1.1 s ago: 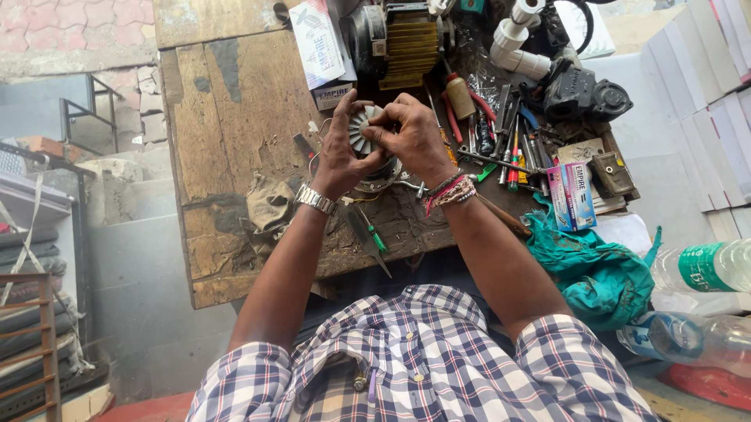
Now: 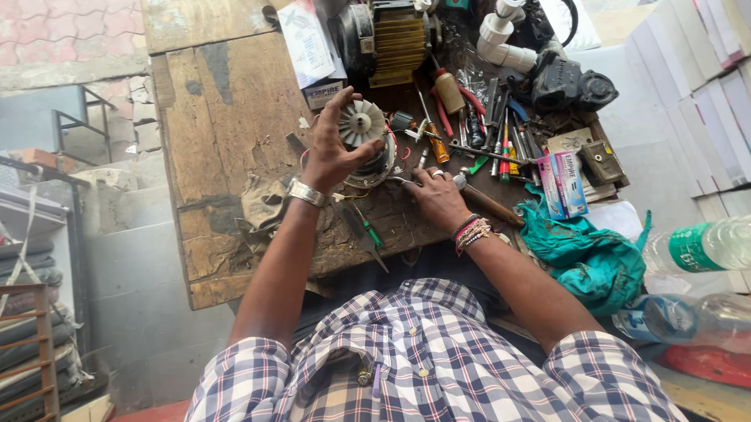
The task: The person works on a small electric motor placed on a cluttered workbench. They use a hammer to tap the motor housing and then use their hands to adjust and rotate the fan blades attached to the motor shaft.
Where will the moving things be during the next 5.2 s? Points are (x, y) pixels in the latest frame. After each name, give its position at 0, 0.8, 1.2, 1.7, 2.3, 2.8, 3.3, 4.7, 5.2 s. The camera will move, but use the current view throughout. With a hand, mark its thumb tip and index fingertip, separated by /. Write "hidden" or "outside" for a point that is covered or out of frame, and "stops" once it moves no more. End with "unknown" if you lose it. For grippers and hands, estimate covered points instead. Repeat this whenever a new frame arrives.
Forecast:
metal socket wrench: (410, 182) (436, 167) (396, 104) (355, 109) (363, 51) (357, 103) hidden (361, 106) (358, 111)
left hand: (382, 144)/(350, 86) (384, 141)/(356, 91) (387, 139)/(361, 90) (386, 142)/(363, 98) (386, 141)/(362, 97) (384, 141)/(363, 97) (387, 144)/(363, 101) (385, 142)/(359, 93) (386, 143)/(360, 96)
right hand: (413, 192)/(400, 178) (444, 156)/(452, 150) (416, 91)/(415, 86) (369, 91)/(363, 90) (352, 90)/(315, 70) (364, 89)/(350, 86) (354, 100)/(356, 77) (384, 96)/(343, 87) (365, 86)/(382, 69)

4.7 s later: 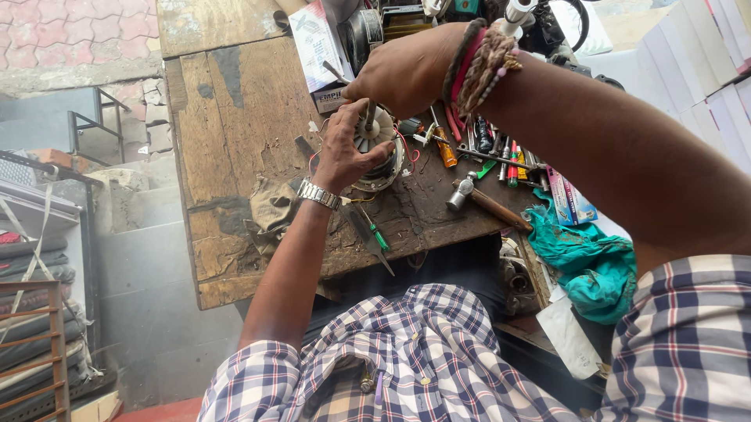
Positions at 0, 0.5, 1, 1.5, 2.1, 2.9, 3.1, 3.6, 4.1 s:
metal socket wrench: (370, 111) (368, 118) (369, 120) (369, 121) (344, 85) (370, 127) stops
left hand: (393, 146)/(368, 98) (394, 147)/(369, 100) (394, 146)/(373, 107) (391, 147)/(373, 112) (392, 146)/(372, 118) (391, 152)/(375, 123) (392, 155)/(379, 129) (394, 150)/(379, 104) (390, 148)/(374, 102)
right hand: (393, 101)/(352, 92) (374, 91)/(391, 75) (374, 96)/(342, 76) (388, 102)/(352, 88) (364, 102)/(367, 83) (373, 113)/(354, 84) (370, 117)/(394, 111) (378, 101)/(349, 101) (388, 108)/(362, 96)

